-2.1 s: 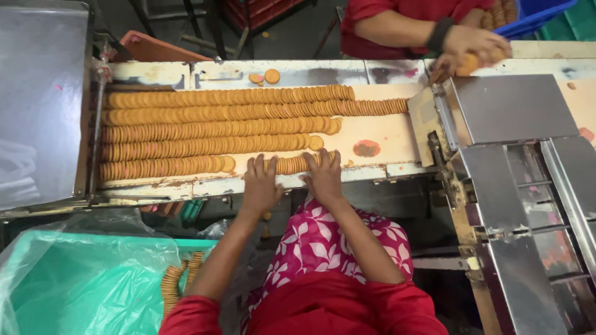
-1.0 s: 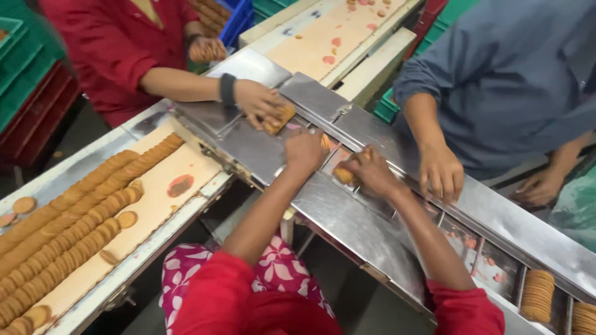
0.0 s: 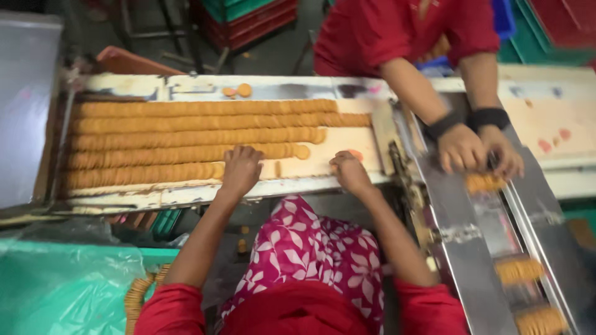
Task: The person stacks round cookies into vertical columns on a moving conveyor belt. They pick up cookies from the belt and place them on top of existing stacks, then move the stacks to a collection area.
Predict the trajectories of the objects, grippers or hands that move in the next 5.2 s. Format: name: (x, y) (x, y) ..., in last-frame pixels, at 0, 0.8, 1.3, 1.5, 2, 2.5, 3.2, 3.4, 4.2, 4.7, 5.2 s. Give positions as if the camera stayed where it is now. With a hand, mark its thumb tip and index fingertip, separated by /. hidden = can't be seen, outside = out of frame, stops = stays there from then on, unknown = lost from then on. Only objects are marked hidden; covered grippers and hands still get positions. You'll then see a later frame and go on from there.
stack of round cookies: hidden (252, 151) (252, 151) (252, 151) (264, 150) (280, 155) (348, 153) (466, 197) (578, 319) (578, 319) hidden
stack of round cookies: hidden hidden hidden hidden (302, 146) (309, 155) (419, 159) (533, 218) (553, 329) outside hidden
stack of round cookies: hidden hidden hidden hidden hidden hidden hidden hidden hidden (318, 127) (296, 129)
stack of round cookies: hidden hidden hidden hidden hidden hidden hidden hidden hidden (358, 129) (336, 127)
round cookie: (277, 168) (308, 158) (333, 167) hidden hidden hidden hidden hidden hidden hidden hidden
left hand: (260, 166)/(261, 155) (288, 156)/(300, 141) (327, 127)/(324, 107) (304, 134)/(303, 126) (295, 150)/(292, 135) (279, 164)/(280, 145) (352, 165)/(346, 140) (455, 206)/(456, 177) (494, 227)/(502, 201) (290, 144)/(286, 131) (324, 143)/(323, 121)
right hand: (338, 169)/(333, 165) (310, 165)/(315, 149) (332, 176)/(340, 161) (316, 167)/(323, 149) (308, 154)/(311, 144) (300, 167)/(309, 143) (404, 175)/(419, 149) (499, 224)/(523, 198) outside/(571, 298) (578, 302)/(576, 284) (354, 134)/(356, 129)

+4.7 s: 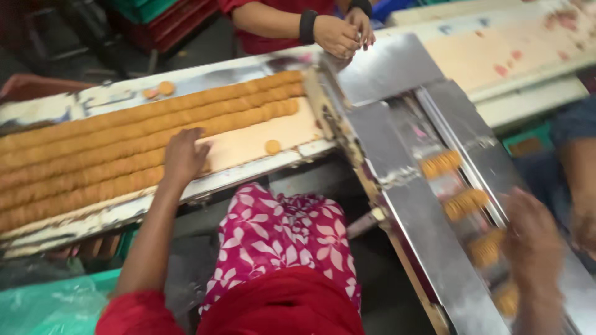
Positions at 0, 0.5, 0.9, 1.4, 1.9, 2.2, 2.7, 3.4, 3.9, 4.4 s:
stack of round cookies: (237, 119) (223, 127) (234, 116) (236, 133) (253, 129) (250, 121) (437, 149) (432, 181) hidden hidden
stack of round cookies: (277, 110) (265, 114) (255, 110) (263, 131) (272, 126) (270, 116) (467, 213) (490, 267) hidden hidden
stack of round cookies: hidden hidden hidden hidden hidden hidden hidden (138, 187) (126, 186) (160, 173)
left hand: (213, 144)/(205, 132) (257, 133)/(249, 111) (245, 132)/(237, 109) (247, 148)/(236, 126) (263, 143)/(259, 123) (267, 131)/(260, 114) (430, 157)/(425, 135) (302, 193)/(303, 179) (128, 197)/(125, 181) (191, 185)/(179, 163)
right hand: (503, 216)/(497, 201) (286, 116)/(287, 110) (270, 119)/(269, 105) (269, 142)/(269, 114) (270, 142)/(267, 122) (273, 133)/(278, 104) (451, 225)/(456, 196) (338, 193)/(336, 167) (209, 180)/(205, 155) (202, 185)/(194, 162)

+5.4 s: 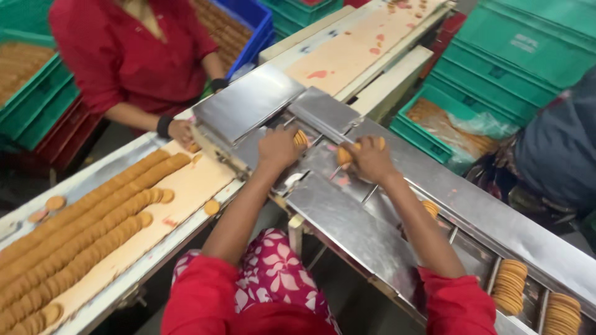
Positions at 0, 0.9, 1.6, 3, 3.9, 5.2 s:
stack of round cookies: (298, 140) (335, 154) hidden hidden hidden hidden
stack of round cookies: (348, 154) (366, 177) hidden hidden hidden hidden
stack of round cookies: hidden hidden (96, 245) (144, 224) (263, 147) hidden
stack of round cookies: hidden hidden hidden (157, 209) (321, 142) hidden
stack of round cookies: hidden hidden hidden hidden (134, 188) (113, 194)
stack of round cookies: hidden hidden hidden hidden (168, 168) (151, 166)
left hand: (306, 147)/(295, 130) (240, 212)/(237, 192) (155, 215)/(147, 202) (156, 230)/(133, 215) (265, 155)/(258, 136) (136, 215)/(121, 200)
right hand: (343, 168)/(340, 144) (280, 150)/(266, 137) (201, 188)/(198, 185) (167, 216)/(148, 201) (318, 155)/(314, 131) (202, 172)/(200, 150)

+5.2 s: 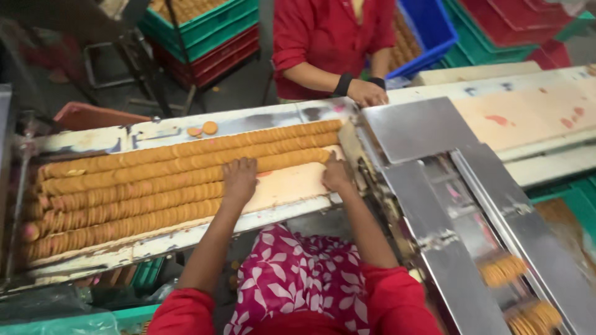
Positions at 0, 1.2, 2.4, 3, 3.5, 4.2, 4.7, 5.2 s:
stack of round cookies: (265, 164) (287, 160) (562, 240) outside outside outside hidden hidden
stack of round cookies: (307, 156) (306, 159) outside outside outside outside hidden hidden
round cookie: hidden hidden hidden hidden hidden outside (286, 177) hidden
left hand: (258, 181)/(255, 163) (298, 181)/(296, 161) (486, 214)/(476, 191) (446, 265)/(459, 238) (315, 249)/(314, 229) (287, 231)/(288, 217) (213, 222)/(212, 207) (184, 216)/(181, 197)
right hand: (327, 173)/(335, 153) (301, 182)/(304, 162) (503, 299)/(503, 275) outside/(572, 324) outside outside (291, 179)/(287, 174) (251, 203)/(255, 176)

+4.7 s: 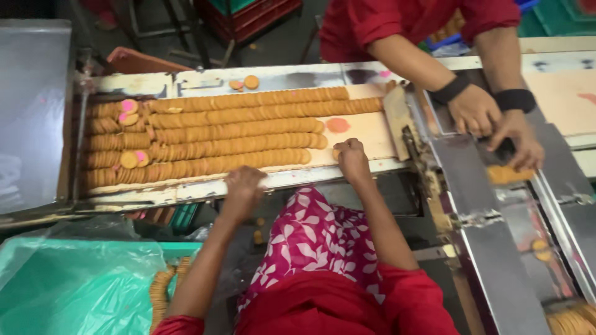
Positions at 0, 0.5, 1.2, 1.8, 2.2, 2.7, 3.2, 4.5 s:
long stack of round cookies: (268, 158) (265, 162) (146, 277) (128, 276) (163, 275) (163, 275) hidden hidden
stack of round cookies: (237, 145) (237, 145) (237, 145) (237, 145) (274, 146) (301, 149) (411, 137) outside
stack of round cookies: (293, 140) (293, 140) (293, 140) (293, 140) (312, 142) (325, 149) (443, 109) outside
left hand: (264, 189)/(264, 175) (236, 180)/(235, 162) (188, 285)/(167, 274) (164, 256)/(148, 251) (255, 161)/(252, 143) (307, 167)/(305, 144) (398, 151)/(393, 125) (525, 225)/(558, 213)
right hand: (342, 155)/(338, 150) (300, 175)/(307, 148) (197, 259)/(183, 250) (328, 170)/(333, 148) (315, 159)/(321, 136) (317, 166)/(314, 144) (426, 132)/(442, 105) outside

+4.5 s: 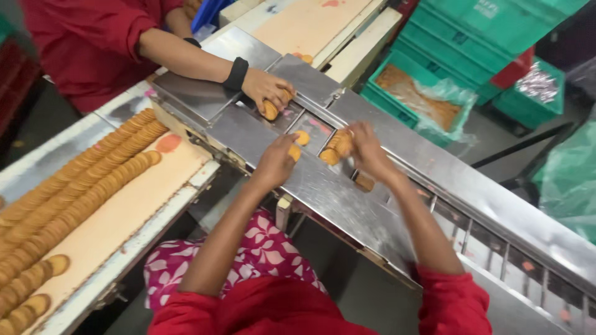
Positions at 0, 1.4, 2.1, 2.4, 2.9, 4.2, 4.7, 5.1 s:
stack of round cookies: (88, 198) (116, 196) (140, 197) (153, 195) (147, 167) hidden hidden hidden
stack of round cookies: (128, 171) (128, 171) (135, 177) (145, 178) (138, 139) (375, 167) hidden hidden
round cookie: (293, 153) (175, 175) hidden hidden hidden hidden hidden hidden
round cookie: hidden hidden hidden hidden (165, 177) (178, 178) (198, 240) hidden
round cookie: hidden hidden hidden hidden hidden (291, 131) (181, 193) (99, 260)
left hand: (290, 158)/(298, 135) (94, 223)/(75, 206) (118, 206)/(99, 189) (142, 199)/(116, 182) (143, 174)/(117, 157) (184, 182)/(169, 167) (128, 229)/(127, 219) outside
right hand: (351, 153)/(345, 133) (180, 174)/(175, 166) (146, 185)/(132, 166) (149, 191)/(134, 173) (147, 155)/(141, 126) (299, 134)/(286, 126) (185, 187)/(177, 183) (103, 263)/(99, 258)

